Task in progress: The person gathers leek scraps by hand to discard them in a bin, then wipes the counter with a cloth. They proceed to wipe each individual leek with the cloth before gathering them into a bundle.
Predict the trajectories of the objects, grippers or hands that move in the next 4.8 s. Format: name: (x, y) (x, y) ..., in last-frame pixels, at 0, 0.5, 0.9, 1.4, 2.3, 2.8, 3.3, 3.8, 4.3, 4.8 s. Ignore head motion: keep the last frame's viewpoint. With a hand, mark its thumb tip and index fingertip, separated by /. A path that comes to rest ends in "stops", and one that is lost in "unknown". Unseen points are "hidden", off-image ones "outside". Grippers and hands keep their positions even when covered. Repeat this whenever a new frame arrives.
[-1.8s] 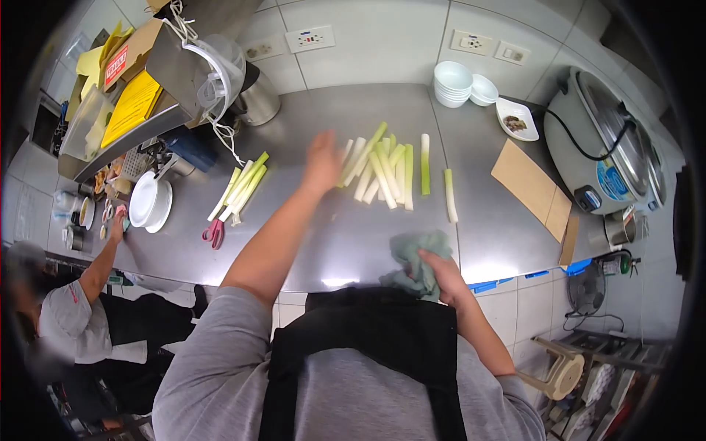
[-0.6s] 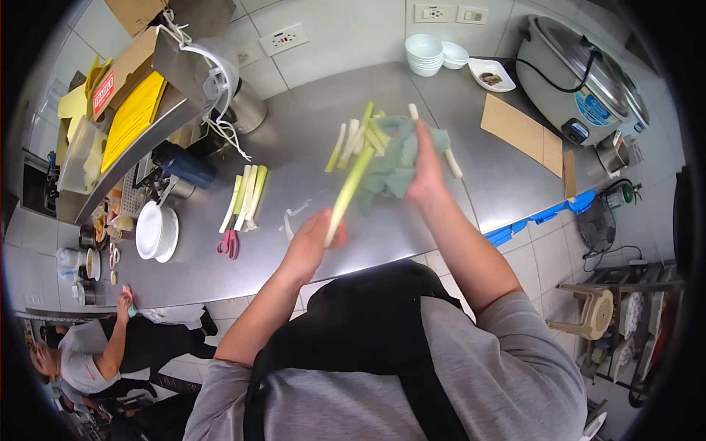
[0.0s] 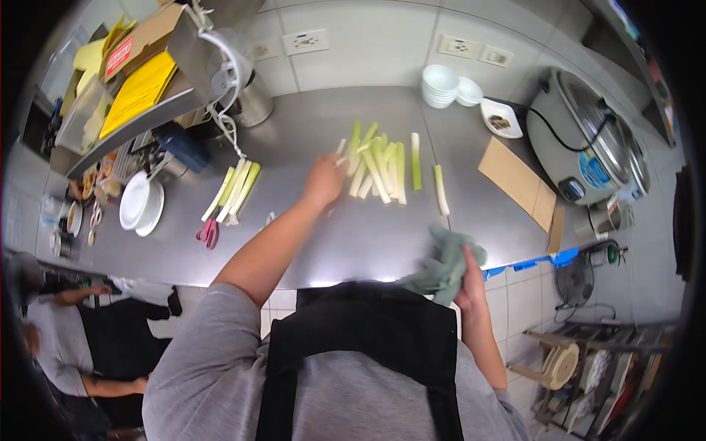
green cloth: (443, 267) (430, 247) (323, 242) (342, 189) (425, 255) (349, 231) (319, 182) (359, 225) (382, 233) (397, 230)
green-tipped leek: (341, 151) (269, 136) stops
short pale leek: (246, 187) (254, 188) (255, 183) (297, 219) (279, 240) (279, 240) (279, 240) (279, 240) (279, 240) (280, 233)
pale leek: hidden hidden (224, 200) (224, 200) (224, 200) (248, 191) (283, 215) (352, 184) (392, 167) (397, 167)
left hand: (339, 161)/(333, 161) (246, 207)/(238, 200) (253, 210)/(254, 211) (285, 241)/(294, 251) (265, 181)/(258, 173) (241, 209)/(238, 207) (277, 242)/(276, 231) (335, 186)/(343, 186) (385, 156)/(382, 164) (284, 245)/(273, 244)
right hand: (467, 246)/(448, 245) (445, 220)/(427, 222) (323, 210)/(311, 220) (352, 154)/(336, 165) (440, 243)/(431, 238) (335, 226)/(340, 218) (322, 152)/(320, 156) (348, 202)/(344, 196) (380, 209)/(375, 212) (406, 207)/(397, 209)

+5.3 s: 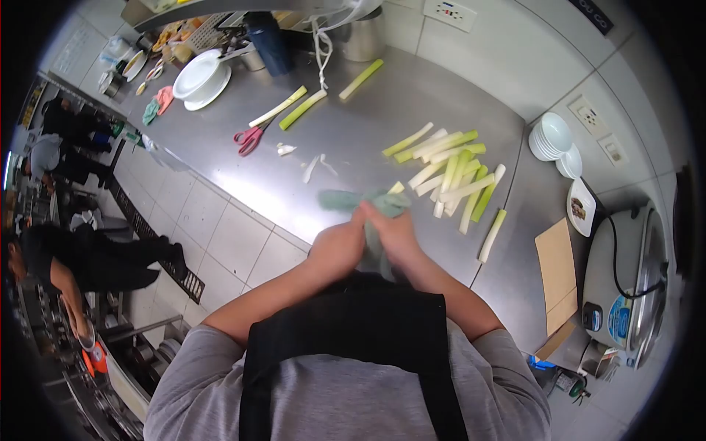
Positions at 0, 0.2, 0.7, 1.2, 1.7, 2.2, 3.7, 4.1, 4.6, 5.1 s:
green cloth: (370, 215) (407, 204) (454, 307) (379, 248) (451, 224) (478, 236) (391, 207) (368, 220) (394, 213) (394, 213)
green-tipped leek: (361, 79) (361, 79) (361, 79) (361, 79) (361, 79) (361, 79) (361, 79) (361, 79) (365, 76) (386, 80)
short pale leek: (393, 192) (402, 211) hidden hidden hidden hidden hidden hidden hidden hidden
green leek with white end: (302, 109) (302, 109) (302, 109) (360, 126) (376, 209) (414, 171) hidden (422, 165) stops
slender white leek: (277, 106) (277, 106) (277, 106) (277, 106) (277, 106) (277, 106) (379, 193) (382, 111) (398, 140) (398, 140)
white and green leek: (492, 235) (492, 235) (492, 235) (492, 235) (492, 235) (492, 235) (492, 235) (492, 235) (492, 234) (480, 200)
left hand: (365, 227)/(355, 218) (382, 227)/(373, 218) (352, 125)/(355, 99) (330, 153)/(334, 144) (344, 216)/(349, 229) (393, 188)/(390, 195) (351, 194)/(349, 214) (358, 126)/(364, 141) (371, 90)/(353, 76) (391, 99)/(385, 87)
right hand: (370, 201)/(370, 196) (448, 184)/(437, 178) (495, 310)/(481, 289) (403, 231)/(386, 213) (477, 214)/(454, 201) (510, 223)/(496, 214) (413, 195)/(402, 183) (352, 228)/(385, 202) (491, 239)/(494, 242) (482, 182)/(493, 193)

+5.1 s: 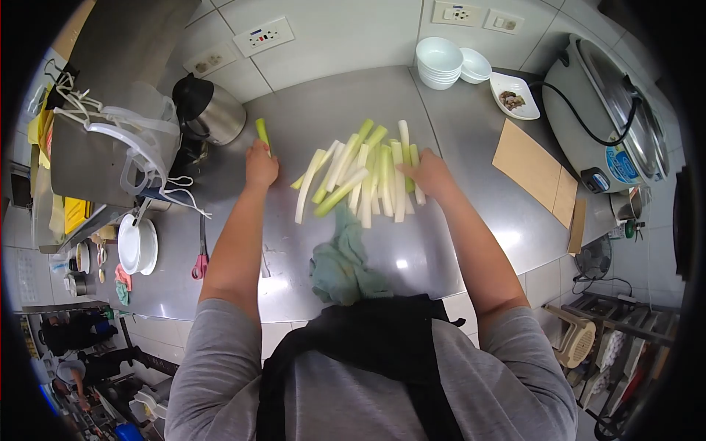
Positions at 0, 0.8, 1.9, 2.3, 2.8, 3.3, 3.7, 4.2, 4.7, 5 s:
bundle of leeks: (364, 171) (365, 165) (364, 154) (355, 155) (364, 149) (391, 252) (391, 253) (408, 271) (406, 240) (276, 315)
left hand: (277, 155)/(266, 148) (364, 150)/(362, 159) (372, 184)/(347, 123) (369, 181)/(351, 128) (360, 119)/(366, 127) (383, 236)/(388, 231) (400, 260)/(385, 226) (426, 306)/(401, 246) (416, 292)/(374, 231) (299, 330)/(278, 296)
right hand: (402, 165)/(421, 163) (367, 162)/(363, 162) (364, 192)/(365, 135) (353, 193)/(358, 128) (355, 151)/(364, 119) (396, 256)/(403, 227) (402, 291)/(411, 227) (403, 289)/(401, 245) (399, 291)/(386, 251) (300, 348)/(264, 278)

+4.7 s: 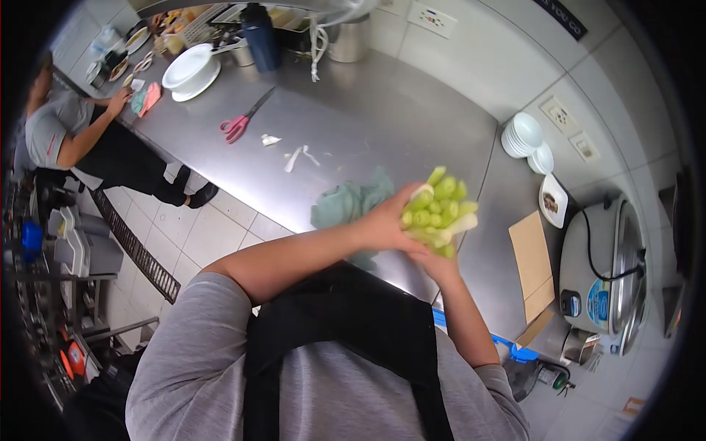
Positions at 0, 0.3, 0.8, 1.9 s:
bundle of leeks: (438, 212) (308, 181) (132, 234) (59, 273)
left hand: (422, 253)/(424, 186) (325, 203)/(327, 168) (127, 238)/(145, 214) (59, 288)/(65, 262)
right hand: (401, 251)/(414, 213) (311, 219)/(332, 144) (125, 255)/(125, 200) (50, 269)/(54, 262)

